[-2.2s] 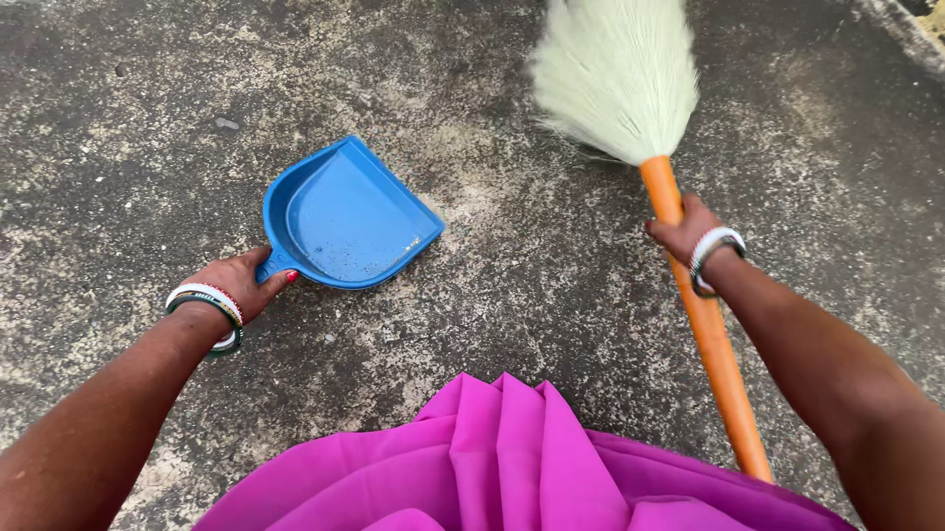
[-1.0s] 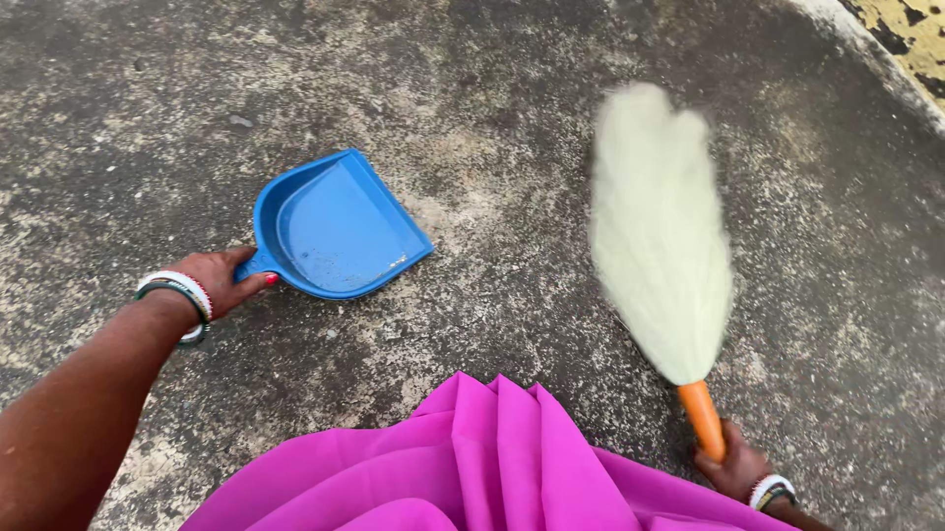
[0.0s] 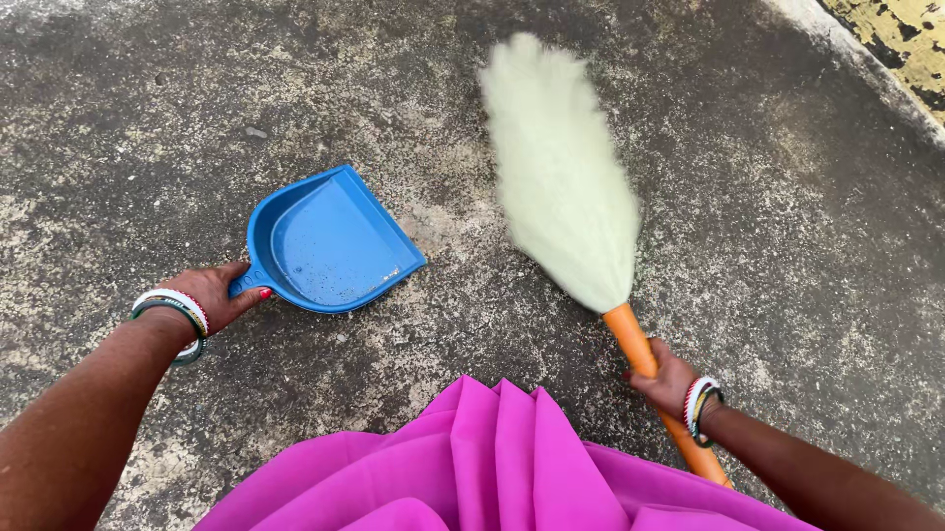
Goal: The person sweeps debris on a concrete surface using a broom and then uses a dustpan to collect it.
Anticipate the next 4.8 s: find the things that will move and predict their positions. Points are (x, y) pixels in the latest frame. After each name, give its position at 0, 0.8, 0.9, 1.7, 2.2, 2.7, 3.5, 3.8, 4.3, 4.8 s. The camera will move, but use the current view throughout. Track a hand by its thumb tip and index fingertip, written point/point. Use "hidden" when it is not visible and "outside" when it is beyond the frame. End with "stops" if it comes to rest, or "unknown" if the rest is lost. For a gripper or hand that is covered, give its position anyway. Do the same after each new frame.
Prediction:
broom with orange handle and pale bristles: (600, 280) (586, 274) (577, 283) (658, 261) (573, 328) (692, 276) (566, 312) (604, 273) (544, 331) (661, 247)
blue plastic dustpan: (329, 243) (331, 241) (333, 240) (334, 236) (337, 234) (336, 233) (333, 256) (349, 232) (319, 264) (351, 233)
left hand: (267, 293)/(240, 265) (271, 292)/(244, 264) (270, 292)/(245, 264) (273, 287)/(247, 261) (278, 282)/(250, 258) (276, 283)/(250, 257) (296, 278)/(269, 253) stops
right hand: (628, 375)/(641, 355) (620, 370)/(633, 350) (614, 379)/(625, 358) (664, 361)/(684, 341) (629, 415)/(638, 387) (699, 379)/(721, 361) (629, 390)/(636, 363) (636, 371)/(650, 350) (615, 405)/(619, 374) (661, 348)/(682, 331)

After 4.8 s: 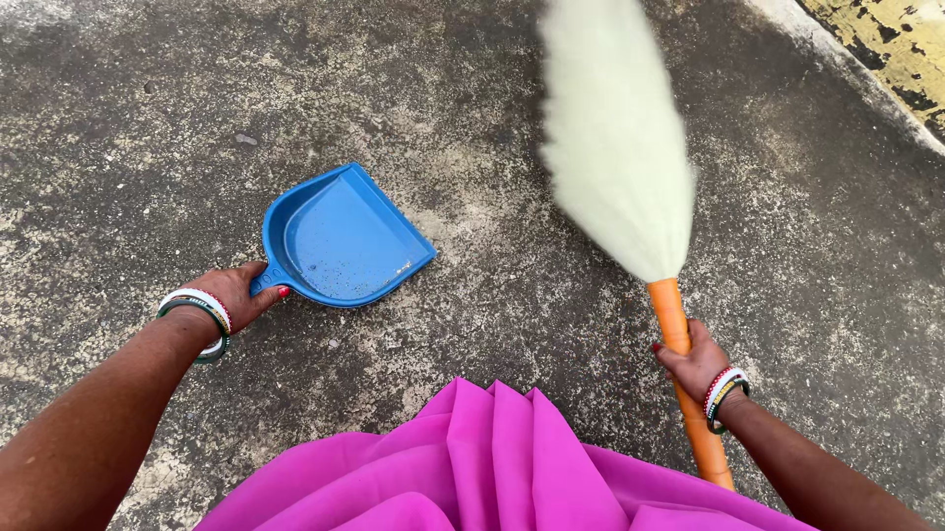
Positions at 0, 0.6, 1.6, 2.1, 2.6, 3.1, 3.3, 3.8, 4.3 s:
broom with orange handle and pale bristles: (653, 249) (587, 295) (600, 287) (567, 292) (581, 267) (534, 296) (513, 320) (559, 284) (514, 332)
blue plastic dustpan: (344, 239) (346, 238) (344, 240) (348, 239) (354, 238) (349, 242) (308, 276) (355, 240) (302, 283)
right hand: (654, 350)/(675, 333) (636, 383)/(646, 355) (637, 379)/(652, 353) (612, 381)/(623, 351) (618, 364)/(628, 339) (590, 383)/(600, 354) (583, 401)/(587, 373) (602, 376)/(611, 348) (583, 414)/(586, 383)

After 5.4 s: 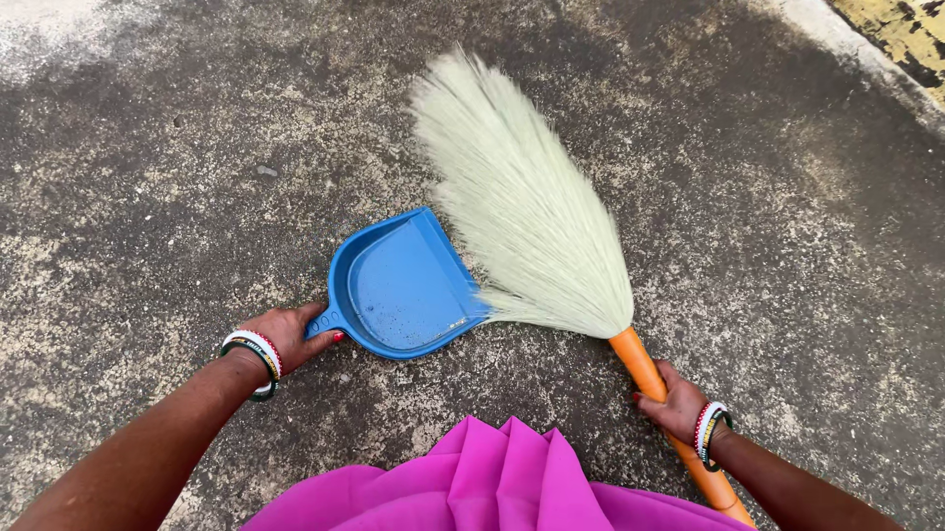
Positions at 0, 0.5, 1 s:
broom with orange handle and pale bristles: (604, 308) (630, 300) (630, 301)
blue plastic dustpan: (403, 286) (386, 283) (380, 283)
left hand: (341, 335)/(322, 309) (323, 335)/(304, 308) (318, 336)/(296, 309)
right hand: (635, 400)/(648, 371) (652, 395)/(672, 370) (653, 394)/(674, 373)

